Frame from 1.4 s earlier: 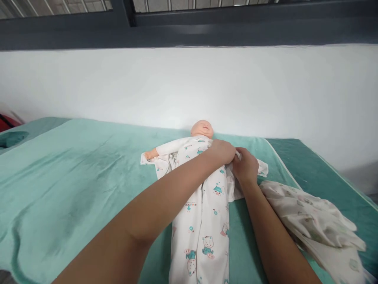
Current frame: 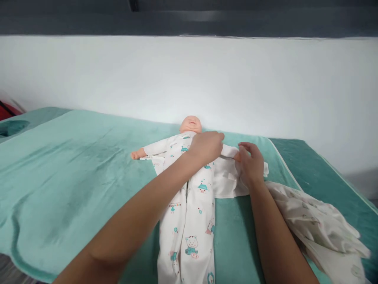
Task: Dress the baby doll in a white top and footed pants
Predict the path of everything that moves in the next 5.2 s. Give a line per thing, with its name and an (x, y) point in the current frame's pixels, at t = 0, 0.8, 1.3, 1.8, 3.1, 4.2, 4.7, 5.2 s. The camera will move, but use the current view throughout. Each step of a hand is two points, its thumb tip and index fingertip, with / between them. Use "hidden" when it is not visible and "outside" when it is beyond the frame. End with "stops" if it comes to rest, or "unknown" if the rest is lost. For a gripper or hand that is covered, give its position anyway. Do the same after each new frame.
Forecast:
white baby pants with teal animal print: (188, 215) (171, 211) (176, 227) (176, 238) (181, 242) (184, 238) (183, 244) (182, 266)
left hand: (217, 144)/(219, 144) (194, 148)/(191, 147) (182, 152)/(177, 155) (174, 173)/(167, 173) (168, 185)/(165, 186) (170, 182)/(166, 186) (176, 204)/(168, 188) (170, 221)/(164, 203)
right hand: (240, 148)/(239, 144) (196, 149)/(201, 144) (205, 157)/(217, 169) (204, 184)/(215, 186) (202, 200)/(208, 197) unknown

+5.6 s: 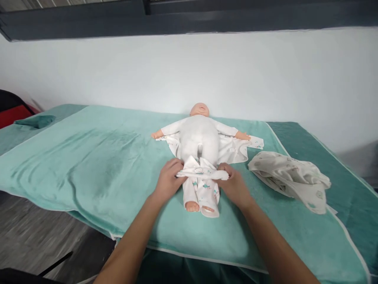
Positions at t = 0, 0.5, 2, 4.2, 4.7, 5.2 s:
baby doll with white cloth body: (199, 136) (199, 136) (199, 136) (200, 131) (160, 112) (134, 119)
white baby pants with teal animal print: (201, 183) (201, 181) (186, 163) (171, 180) stops
left hand: (189, 171)/(183, 176) (198, 218)/(189, 171) (169, 140)/(164, 130) (196, 133)/(195, 134) (153, 109)/(159, 117) (127, 123)/(129, 127)
right hand: (211, 177)/(219, 177) (210, 203)/(212, 169) (201, 176)/(215, 150) (201, 109)/(212, 111) (167, 98)/(175, 102) (156, 106)/(161, 111)

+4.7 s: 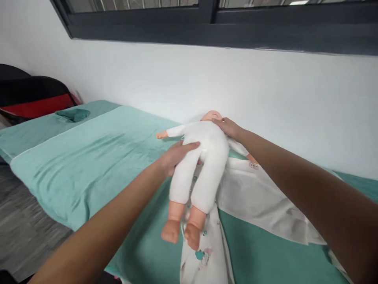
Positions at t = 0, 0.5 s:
baby doll with white cloth body: (206, 142) (172, 141)
left hand: (203, 141)/(203, 146) (161, 143)/(160, 145)
right hand: (211, 119)/(216, 123) (193, 124)/(196, 130)

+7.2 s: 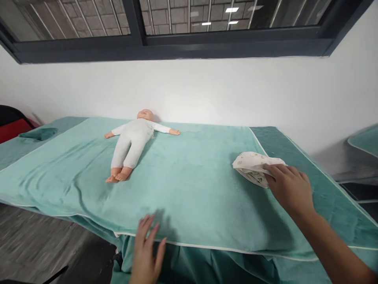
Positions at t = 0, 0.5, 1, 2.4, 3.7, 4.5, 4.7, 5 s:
cream long-sleeved baby top: (253, 169) (252, 165) (245, 166) (214, 164) (194, 177) (214, 154) (204, 163) (208, 170)
cream patterned footed pants: (280, 163) (277, 184) (272, 174) (277, 189) (292, 201) stops
left hand: (160, 237)/(160, 221) (252, 178)/(242, 161) (224, 160)/(228, 164) (189, 150)/(197, 147) (212, 144)/(203, 155) (177, 137)/(178, 131) (184, 140)/(178, 143) (181, 129)/(175, 143)
right hand: (268, 171)/(264, 167) (258, 146)/(248, 144) (240, 189)/(232, 183) (286, 189)/(289, 189) (220, 172)/(222, 152) (266, 121)/(248, 121) (266, 135)/(250, 135) (239, 147)/(231, 147)

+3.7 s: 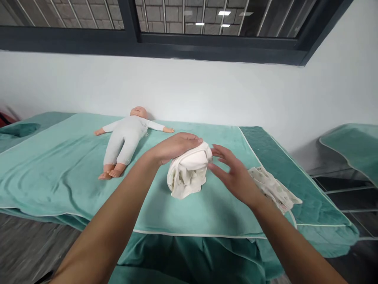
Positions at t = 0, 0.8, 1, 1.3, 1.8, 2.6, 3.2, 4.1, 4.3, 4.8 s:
cream long-sleeved baby top: (189, 169) (207, 148) (197, 157) (201, 162) (202, 157) (191, 169) (191, 171) (193, 155) stops
left hand: (205, 139)/(197, 149) (172, 132)/(174, 127) (180, 135)/(173, 138) (177, 125)/(172, 137) (162, 140)/(164, 136) (171, 148)/(170, 144) (186, 154)/(183, 149) (186, 140)/(181, 134) (186, 140)/(181, 135) (190, 151)/(187, 145)
right hand: (212, 164)/(213, 147) (251, 120)/(236, 119) (251, 132)/(238, 132) (228, 142)/(221, 143) (246, 136)/(239, 135) (215, 151)/(210, 145) (194, 155)/(198, 149) (200, 141)/(205, 134) (200, 142)/(204, 137) (194, 157)/(198, 149)

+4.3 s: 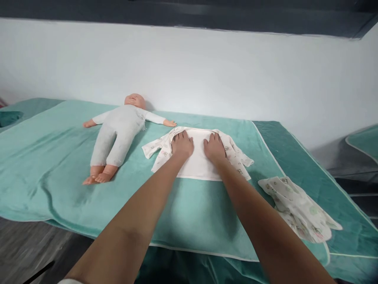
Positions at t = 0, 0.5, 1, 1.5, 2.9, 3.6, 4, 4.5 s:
left hand: (190, 137)/(184, 130) (194, 151)/(191, 143) (194, 158)/(197, 155) (191, 156)/(195, 156) (190, 156)/(195, 156) (190, 156)/(194, 155) (189, 155)/(194, 154) (192, 165)/(189, 172)
right hand: (206, 139)/(211, 133) (200, 158)/(204, 148) (239, 156)/(241, 147) (246, 144)/(251, 150) (266, 149)/(267, 142) (239, 145)/(240, 142) (222, 176)/(222, 163) (238, 179)/(231, 175)

